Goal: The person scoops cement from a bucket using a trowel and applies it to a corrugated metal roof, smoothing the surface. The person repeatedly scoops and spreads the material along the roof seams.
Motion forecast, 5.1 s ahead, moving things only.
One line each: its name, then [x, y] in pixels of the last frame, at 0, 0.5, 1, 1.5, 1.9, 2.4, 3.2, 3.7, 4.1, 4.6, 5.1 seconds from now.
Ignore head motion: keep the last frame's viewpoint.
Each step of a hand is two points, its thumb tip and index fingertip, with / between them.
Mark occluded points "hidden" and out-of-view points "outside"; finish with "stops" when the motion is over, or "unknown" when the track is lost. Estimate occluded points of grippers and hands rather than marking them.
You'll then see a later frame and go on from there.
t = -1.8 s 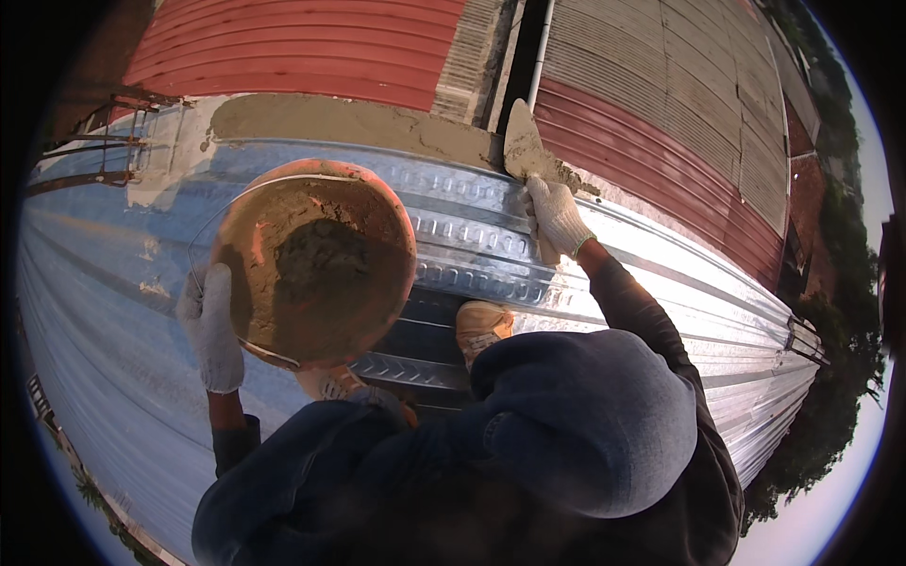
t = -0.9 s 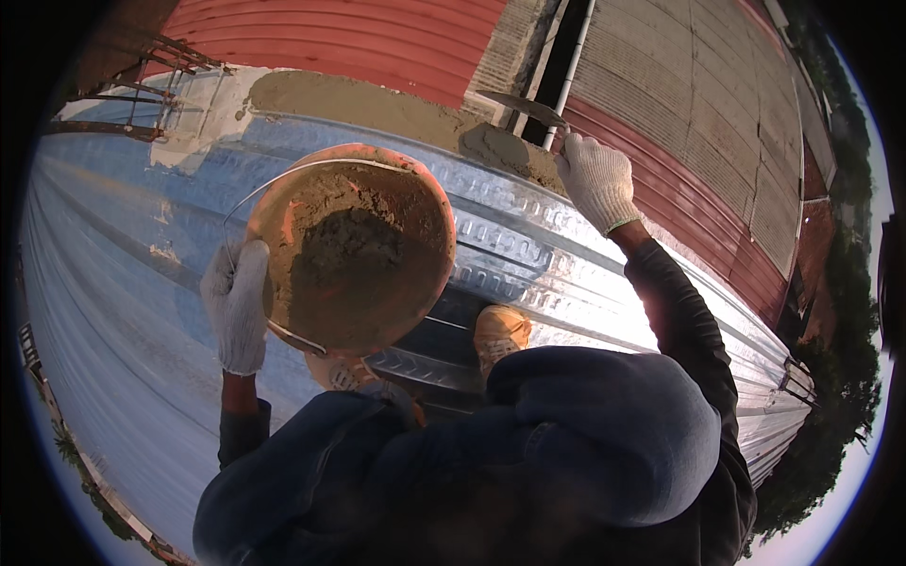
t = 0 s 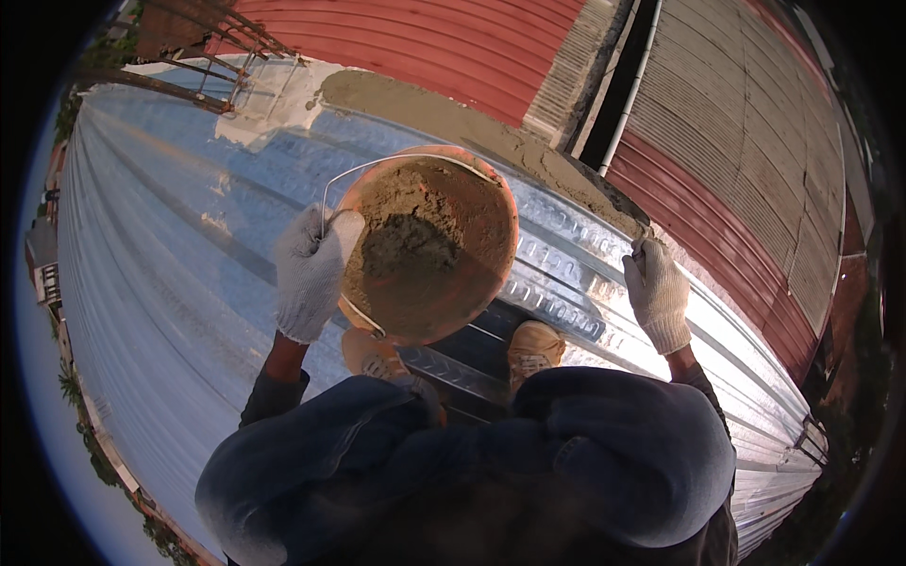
orange plastic bucket: [425, 245] [428, 241] [436, 246] [443, 253] [455, 246] [437, 251] [439, 241] [454, 252] [454, 254] [449, 246] [430, 229]
pointed metal trowel: [617, 202] [527, 232] [464, 238] [450, 269] [455, 289] [475, 198] [469, 222] [463, 277] [472, 274] [466, 278] [529, 258]
left hand: [341, 222]/[342, 232] [356, 217]/[358, 224] [353, 222]/[364, 232] [363, 221]/[369, 225] [397, 228]/[392, 229] [371, 210]/[364, 224] [421, 181]/[406, 200] [443, 199]/[426, 209] [444, 200]/[435, 200] [431, 188]/[420, 201] [372, 172]/[371, 183]
right hand: [628, 260]/[638, 255] [578, 286]/[593, 275] [510, 296]/[514, 278] [492, 334]/[494, 328] [512, 344]/[520, 328] [523, 265]/[541, 244] [509, 273]/[525, 261] [497, 301]/[524, 293] [509, 309]/[531, 297] [518, 323]/[535, 324] [578, 322]/[577, 326]

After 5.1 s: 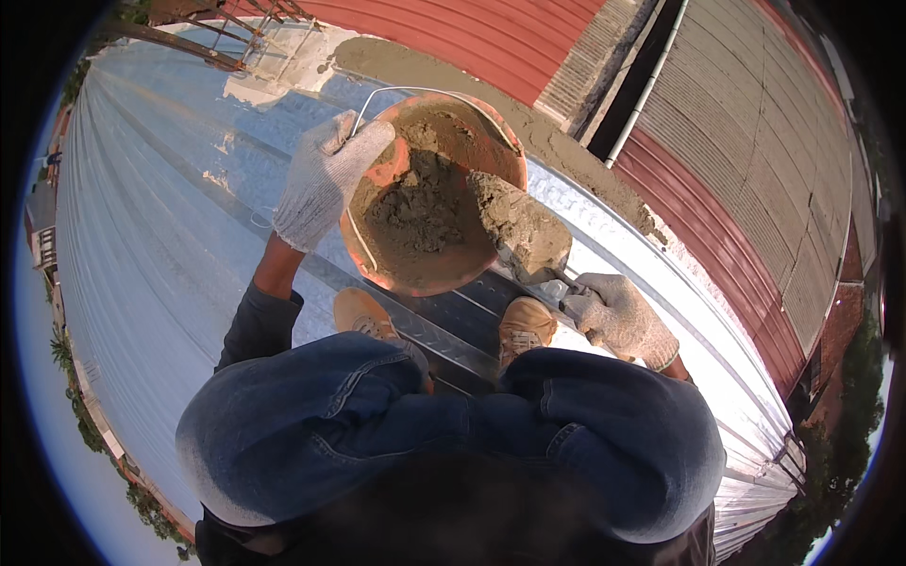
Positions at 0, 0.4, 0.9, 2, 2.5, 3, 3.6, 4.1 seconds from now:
orange plastic bucket: [432, 194] [423, 198] [426, 204] [419, 204] [423, 204] [423, 207] [419, 218] [344, 254]
pointed metal trowel: [527, 233] [682, 254] [687, 241] [636, 213] [656, 221] [660, 229] [617, 198] [509, 120]
left hand: [380, 133]/[378, 145] [347, 132]/[353, 141] [359, 137]/[362, 147] [342, 146]/[344, 156] [344, 149]/[348, 156] [346, 149]/[348, 154] [330, 185]/[331, 197] [253, 253]/[256, 266]
right hand: [571, 302]/[569, 306] [680, 317]/[684, 322] [689, 287]/[691, 293] [663, 229]/[671, 240] [678, 245]/[685, 256] [677, 258]/[684, 270] [649, 217]/[659, 225] [542, 133]/[559, 138]

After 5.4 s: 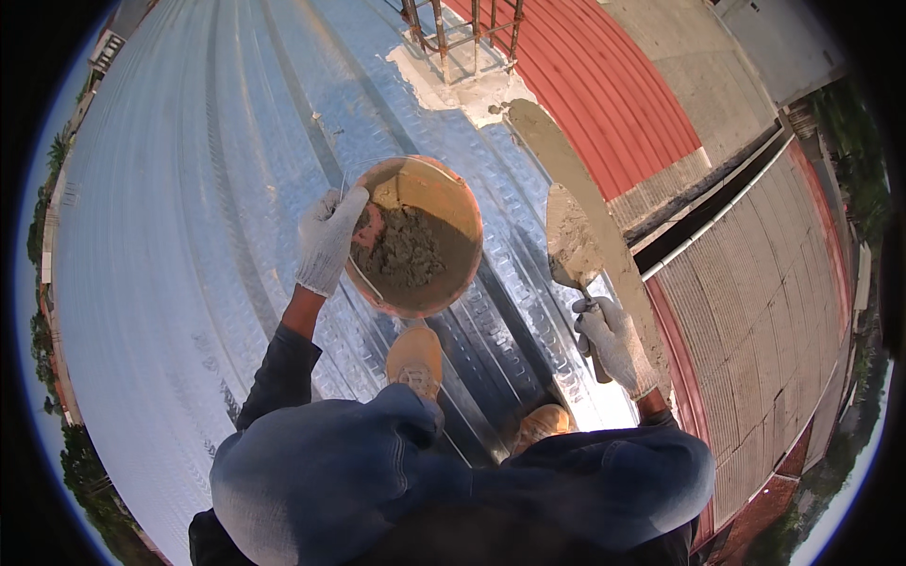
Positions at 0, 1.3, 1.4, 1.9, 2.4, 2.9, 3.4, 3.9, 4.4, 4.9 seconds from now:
orange plastic bucket: [413, 236] [346, 178] [304, 185] [296, 220] [296, 201] [301, 181] [294, 176] [323, 186] [372, 185] [373, 196]
pointed metal trowel: [572, 243] [363, 59] [305, 91] [280, 134] [317, 95] [327, 137] [334, 174] [320, 222] [390, 201] [418, 172]
left hand: [368, 191]/[362, 212] [288, 190]/[294, 203] [247, 200]/[255, 205] [243, 239]/[250, 252] [244, 199]/[247, 215] [249, 169]/[254, 191] [252, 164]/[260, 187] [267, 178]/[269, 199] [296, 169]/[306, 186] [300, 185]/[311, 203]
right hand: [596, 318]/[588, 315] [378, 139]/[391, 146] [325, 157]/[335, 155] [308, 184]/[316, 185] [340, 144]/[343, 153] [391, 178]/[387, 165] [382, 184]/[383, 177] [362, 232]/[388, 243] [443, 214]/[458, 227] [479, 190]/[489, 204]

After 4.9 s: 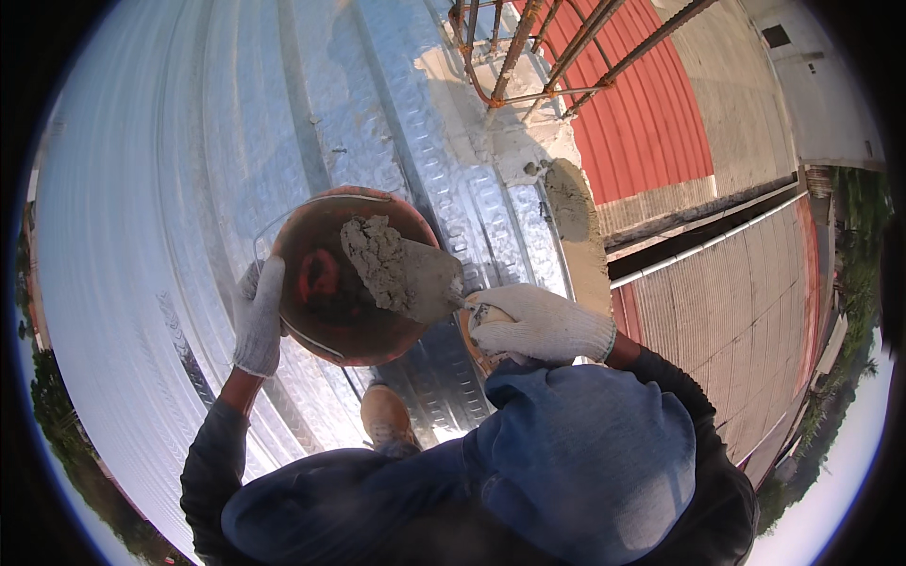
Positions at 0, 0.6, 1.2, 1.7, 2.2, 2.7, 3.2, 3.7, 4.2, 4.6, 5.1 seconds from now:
pointed metal trowel: [413, 277] [533, 163] [528, 177] [542, 186] [491, 189] [510, 206] [538, 185] [545, 183] [542, 162] [504, 173] [540, 174]
right hand: [478, 332]/[484, 327] [549, 216]/[557, 232] [551, 211]/[548, 236] [574, 213]/[564, 236] [514, 218]/[508, 244] [534, 249]/[534, 278] [547, 226]/[550, 252] [560, 220]/[570, 241] [561, 221]/[582, 226] [535, 205]/[544, 234] [551, 201]/[563, 218]

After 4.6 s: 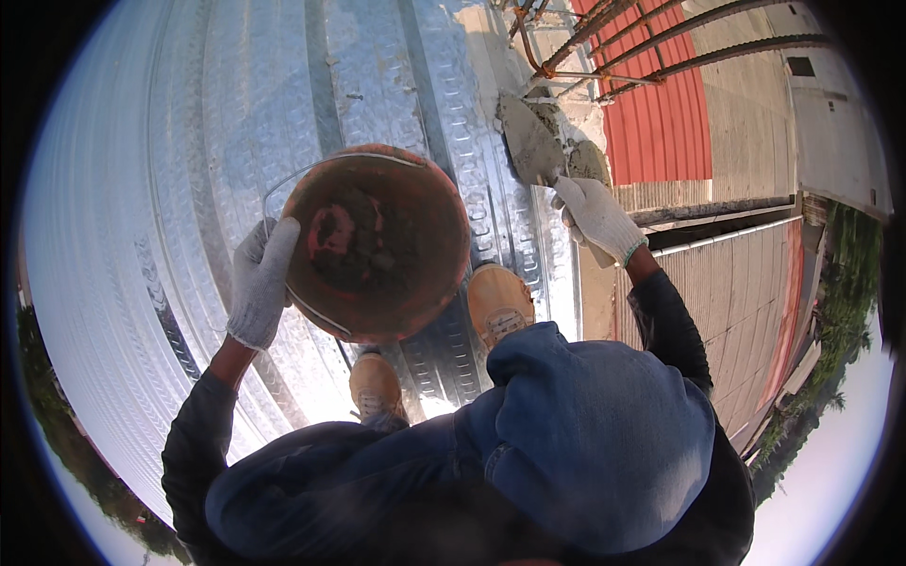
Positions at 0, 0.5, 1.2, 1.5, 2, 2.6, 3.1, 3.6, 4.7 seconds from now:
orange plastic bucket: [375, 243] [374, 245] [378, 248] [375, 248] [378, 249] [385, 227] [377, 219] [365, 214] [363, 217]
pointed metal trowel: [532, 147] [564, 153] [601, 176] [591, 208] [587, 180] [430, 203] [370, 246] [558, 198] [566, 154]
left hand: [289, 221]/[300, 238] [283, 222]/[288, 249] [291, 227]/[298, 250] [285, 224]/[293, 248] [297, 224]/[302, 248] [355, 201]/[347, 211] [294, 186]/[301, 209] [272, 196]/[285, 205] [268, 196]/[283, 209]
right hand: [560, 185]/[563, 215] [573, 183]/[580, 202] [608, 221]/[614, 237] [612, 251]/[627, 253] [588, 237]/[604, 241] [475, 228]/[489, 215] [428, 282]/[450, 276] [564, 285]/[564, 285] [578, 188]/[576, 214]

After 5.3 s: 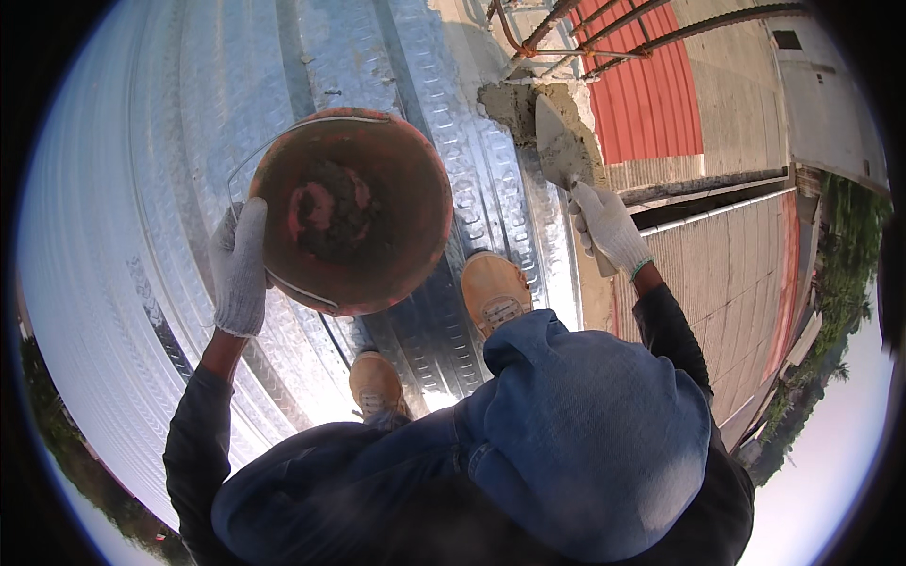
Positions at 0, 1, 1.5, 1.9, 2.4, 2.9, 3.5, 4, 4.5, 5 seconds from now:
orange plastic bucket: [351, 211] [351, 211] [340, 197] [349, 189] [356, 203] [379, 221] [382, 228] [378, 212] [351, 207] [357, 204]
pointed metal trowel: [561, 150] [575, 141] [467, 160] [393, 192] [381, 217] [441, 157] [429, 216] [371, 239] [353, 232] [494, 183]
left hand: [252, 199]/[268, 215] [259, 204]/[273, 218] [267, 158]/[277, 190] [279, 156]/[285, 182] [290, 172]/[290, 203] [356, 198]/[343, 200] [360, 205]/[352, 198] [321, 184]/[316, 206] [253, 203]/[270, 206] [260, 195]/[277, 204]
right hand: [578, 184]/[577, 218] [588, 171]/[591, 200] [523, 242]/[530, 216] [446, 232]/[449, 209] [445, 250]/[446, 227] [478, 220]/[484, 199] [465, 232]/[489, 221] [425, 286]/[436, 269] [418, 290]/[440, 290] [529, 268]/[527, 271]

